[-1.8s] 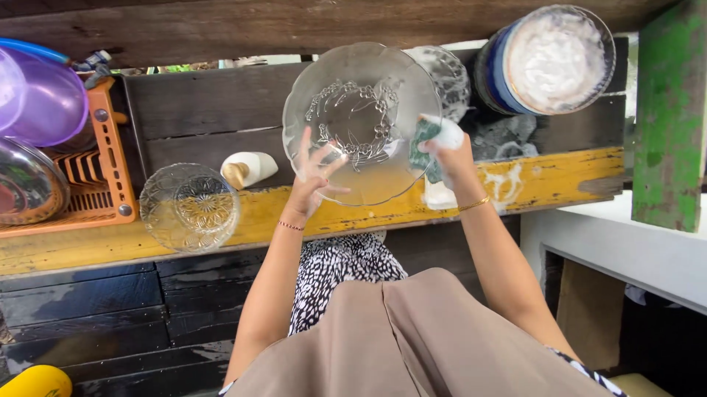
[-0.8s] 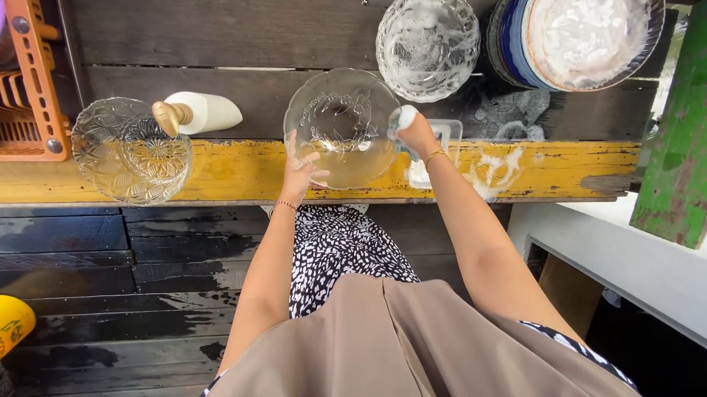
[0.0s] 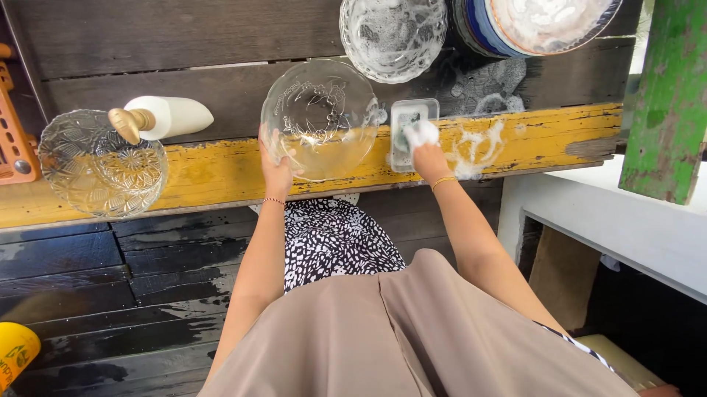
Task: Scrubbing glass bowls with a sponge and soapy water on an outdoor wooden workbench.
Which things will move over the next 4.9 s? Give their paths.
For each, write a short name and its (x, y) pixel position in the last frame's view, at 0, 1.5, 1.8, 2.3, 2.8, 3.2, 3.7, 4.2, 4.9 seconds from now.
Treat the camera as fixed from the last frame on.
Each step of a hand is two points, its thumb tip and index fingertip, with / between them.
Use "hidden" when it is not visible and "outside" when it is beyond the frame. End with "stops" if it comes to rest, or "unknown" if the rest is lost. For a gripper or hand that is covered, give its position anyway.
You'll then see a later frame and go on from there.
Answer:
large scalloped glass bowl: (319, 119) (324, 107) (321, 105) (321, 101) (322, 106) stops
green soapy sponge: (414, 130) (328, 149) (337, 144) (318, 144) (319, 150) (315, 147) (307, 145) (310, 146) (331, 141)
left hand: (287, 158)/(259, 121) (301, 148)/(273, 133) (285, 140)/(281, 129) (286, 142)/(284, 133) (286, 149)/(282, 135) (283, 146)/(274, 132) (280, 139)/(271, 119) (285, 144)/(278, 131) (280, 138)/(273, 130)
right hand: (410, 146)/(407, 136) (332, 154)/(331, 155) (339, 156)/(339, 156) (328, 158)/(327, 157) (320, 156)/(320, 156) (324, 163)/(324, 164) (313, 167)/(316, 160) (323, 165)/(323, 163) (340, 157)/(339, 155)

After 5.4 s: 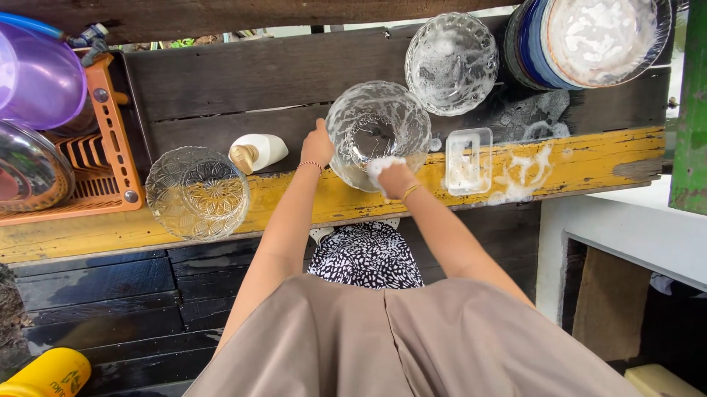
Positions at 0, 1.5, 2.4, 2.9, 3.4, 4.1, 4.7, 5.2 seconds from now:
large scalloped glass bowl: (378, 136) (373, 139) (374, 148) (379, 143) (377, 142) (369, 143) (359, 151) (363, 129)
green soapy sponge: (382, 170) (376, 176) (387, 141) (348, 119) (412, 133) (376, 174) (376, 171) (382, 134)
left hand: (326, 139)/(322, 125) (334, 171)/(329, 168) (332, 171)/(313, 142) (336, 166)/(323, 133) (336, 159)/(326, 133) (356, 191)/(347, 165) (378, 195)/(368, 200) (356, 153)/(361, 155)
right hand: (391, 184)/(388, 179) (385, 189)/(383, 188) (383, 159)/(383, 162) (345, 124)/(358, 107) (404, 145)/(400, 142) (372, 197)/(385, 185) (395, 171)/(392, 168) (359, 158)/(361, 132)

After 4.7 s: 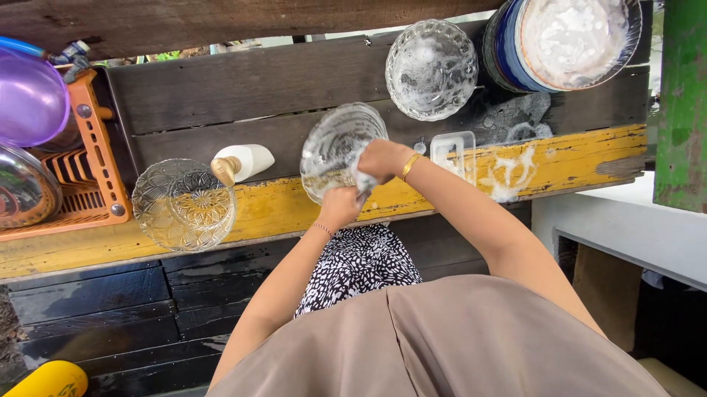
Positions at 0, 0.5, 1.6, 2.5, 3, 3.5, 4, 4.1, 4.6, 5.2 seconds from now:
large scalloped glass bowl: (344, 152) (345, 129) (323, 158) (313, 109) (299, 63) (304, 44) (301, 70) (305, 72) (362, 127) (344, 127)
green soapy sponge: (361, 171) (360, 134) (344, 108) (403, 62) (373, 157) (314, 122) (405, 30) (406, 74) (357, 141) (349, 140)
left hand: (363, 195)/(354, 201) (338, 154)/(343, 156) (298, 138)/(304, 152) (221, 137)/(239, 130) (210, 136)/(213, 116) (223, 117)/(247, 128) (236, 123)/(245, 113) (247, 122)/(256, 112) (363, 197)/(370, 190) (336, 188)/(349, 182)
right hand: (380, 170)/(377, 168) (338, 159)/(340, 133) (334, 113)/(330, 106) (395, 82)/(386, 57) (369, 156)/(389, 127) (351, 139)/(349, 111) (383, 52)/(379, 14) (402, 66)/(398, 42) (403, 94)/(371, 90) (383, 100)/(358, 99)

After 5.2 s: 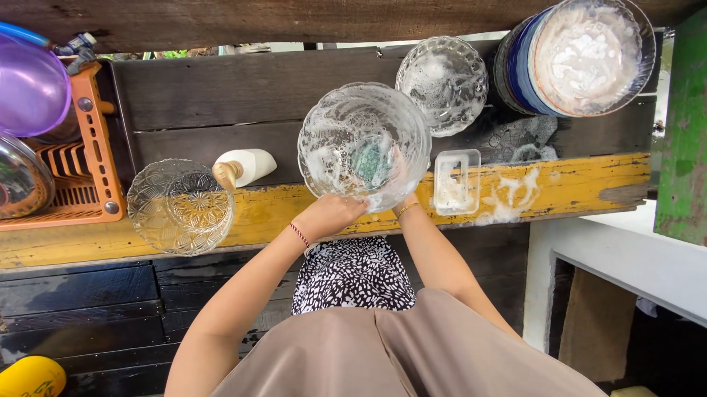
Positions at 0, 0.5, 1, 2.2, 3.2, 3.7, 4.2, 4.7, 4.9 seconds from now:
large scalloped glass bowl: (365, 147) (343, 121) (340, 109) stops
small flower-patterned cut-glass bowl: (180, 207) (180, 207) (180, 207) (180, 207) (152, 216) (159, 236) (288, 222) (391, 193) (398, 195)
green soapy sponge: (371, 162) (353, 138) (352, 132) (387, 194) (255, 208) (266, 215) (356, 223) (430, 206) (465, 171)
left hand: (353, 208)/(366, 203) (333, 173)/(342, 174) (322, 158)/(331, 159) (320, 238)/(322, 228) (170, 227)/(152, 212) (181, 253)/(162, 235) (284, 239)/(266, 212) (347, 220)/(327, 197) (350, 223)/(328, 201)
right hand: (409, 127)/(383, 123) (381, 105)/(360, 107) (378, 108)/(360, 112) (383, 169)/(388, 172) (239, 209)/(250, 192) (252, 226)/(264, 204) (338, 232)/(353, 207) (419, 198)/(428, 187) (457, 181)/(466, 160)

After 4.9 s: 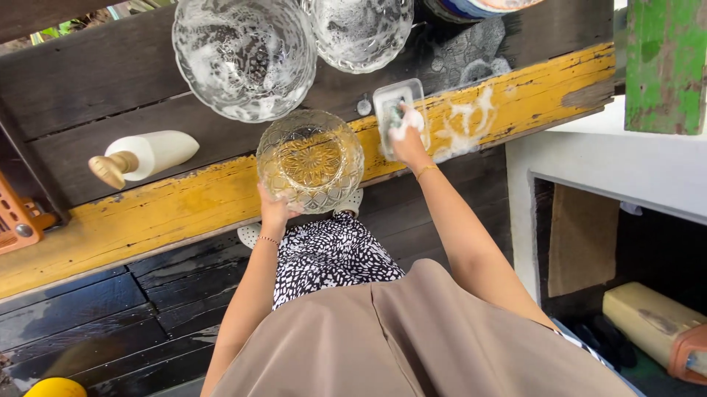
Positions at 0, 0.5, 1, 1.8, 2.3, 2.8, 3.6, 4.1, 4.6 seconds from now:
small flower-patterned cut-glass bowl: (310, 161) (312, 167) (305, 170) (283, 177) (259, 185) (268, 175) (274, 184) (288, 180) (295, 177)
green soapy sponge: (399, 117) (395, 118) (392, 129) (317, 163) (298, 202) (298, 201) (293, 209) (306, 206) (290, 216)
left hand: (287, 197)/(259, 177) (290, 199)/(275, 177) (287, 199)/(272, 181) (261, 206)/(233, 189) (242, 215)/(213, 187) (247, 201)/(234, 188) (257, 212)/(248, 192) (269, 211)/(259, 190) (277, 208)/(273, 200)
right hand: (391, 130)/(399, 103) (382, 137)/(404, 109) (383, 145)/(396, 144) (317, 184)/(298, 169) (297, 224)/(282, 199) (301, 203)/(297, 198) (303, 212)/(303, 215) (311, 211)/(306, 204) (295, 220)/(295, 218)

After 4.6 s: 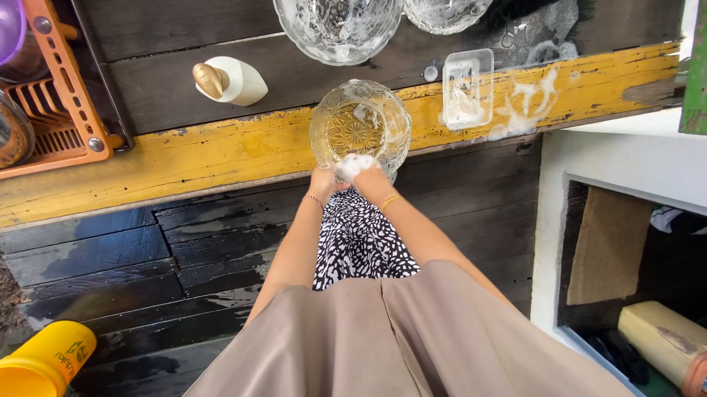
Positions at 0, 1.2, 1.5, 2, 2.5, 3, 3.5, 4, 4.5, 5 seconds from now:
green soapy sponge: (352, 168) (348, 159) (372, 151) (368, 153) (369, 134) (348, 150) (375, 163) (379, 154) (395, 114) (413, 132)
left hand: (334, 164)/(328, 159) (322, 154)/(314, 150) (333, 152)/(326, 150) (331, 148)/(334, 157) (325, 155)/(314, 149) (331, 156)/(323, 151) (364, 195)/(360, 181) (369, 182)/(364, 182) (378, 159)/(373, 164) (377, 156)/(374, 154)
right hand: (358, 171)/(357, 171) (355, 167)/(346, 160) (368, 157)/(367, 158) (363, 169)/(364, 161) (364, 150)/(365, 150) (355, 162)/(357, 159) (388, 173)/(387, 173) (391, 161)/(390, 158) (384, 130)/(380, 105) (405, 135)/(402, 120)

